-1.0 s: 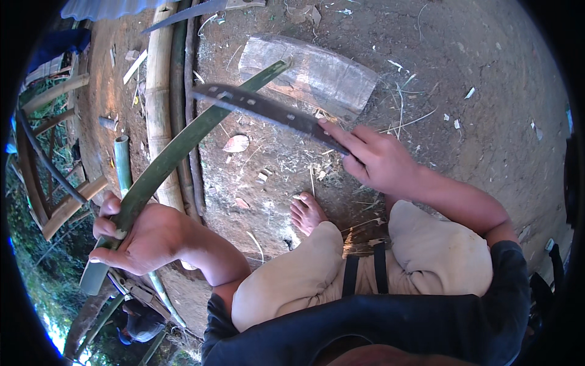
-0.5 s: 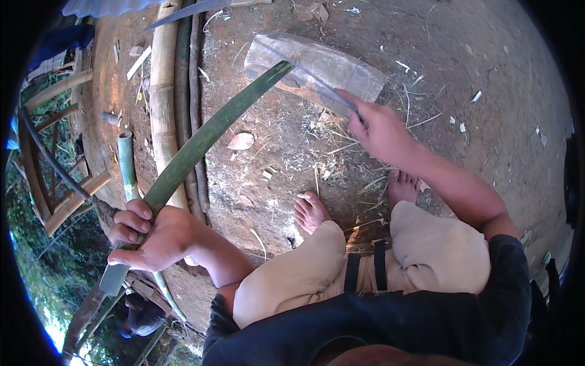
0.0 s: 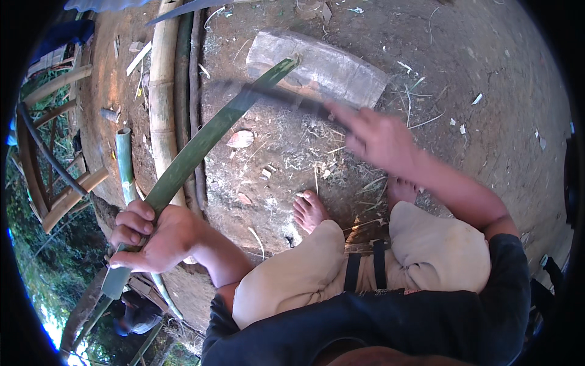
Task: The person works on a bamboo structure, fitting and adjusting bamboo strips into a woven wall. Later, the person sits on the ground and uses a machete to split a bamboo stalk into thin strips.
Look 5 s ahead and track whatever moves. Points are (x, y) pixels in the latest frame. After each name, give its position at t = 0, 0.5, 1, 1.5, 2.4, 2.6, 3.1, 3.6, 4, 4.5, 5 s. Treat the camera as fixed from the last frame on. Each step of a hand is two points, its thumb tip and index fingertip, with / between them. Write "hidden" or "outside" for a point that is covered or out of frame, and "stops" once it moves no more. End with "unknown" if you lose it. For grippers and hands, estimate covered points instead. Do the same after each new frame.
green bamboo strip with pale inner side: (195, 151) (194, 159) (196, 161) (197, 158) (188, 141) (184, 147) (156, 132) (168, 119) (238, 73) (278, 62) (349, 54)
machete with wooden handle: (297, 102) (283, 133) (294, 101) (332, 75) (299, 132) (294, 138) (340, 85) (275, 78) (292, 100) (316, 89) (366, 59)
left hand: (106, 266)/(131, 240) (109, 267)/(135, 244) (107, 264)/(134, 243) (111, 258)/(137, 241) (115, 242)/(103, 214) (114, 249)/(108, 224) (88, 213)/(86, 173) (94, 152)/(108, 128) (155, 167)/(167, 158) (286, 184)/(287, 178) (256, 180)/(240, 156)
right hand: (347, 124)/(331, 92) (346, 135)/(326, 103) (339, 132)/(323, 98) (354, 112)/(339, 82) (357, 165)/(335, 133) (354, 169)/(329, 138) (360, 135)/(358, 109) (297, 116)/(292, 75) (313, 126)/(302, 96) (323, 132)/(323, 96) (356, 103)/(365, 71)

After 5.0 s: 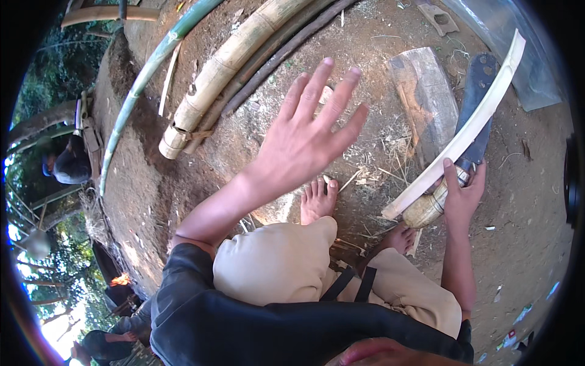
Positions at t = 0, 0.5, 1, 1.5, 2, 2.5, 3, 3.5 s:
green bamboo strip with pale inner side: (471, 131) (466, 136) (426, 136) (384, 76) (421, 110) (402, 106) (388, 107) (397, 113)
machete with wooden handle: (476, 145) (473, 151) (445, 135) (459, 178) (428, 132) (446, 133) (421, 131) (419, 128)
left hand: (341, 140)/(358, 111) (364, 161)/(378, 127) (356, 258)/(373, 203) unknown
right hand: (448, 161)/(465, 149) (448, 164)/(464, 152) (418, 135)/(424, 132) (441, 200)/(453, 189) (439, 202)/(455, 170) (444, 191)/(457, 156) (450, 187)/(458, 159) (444, 182)/(452, 154)

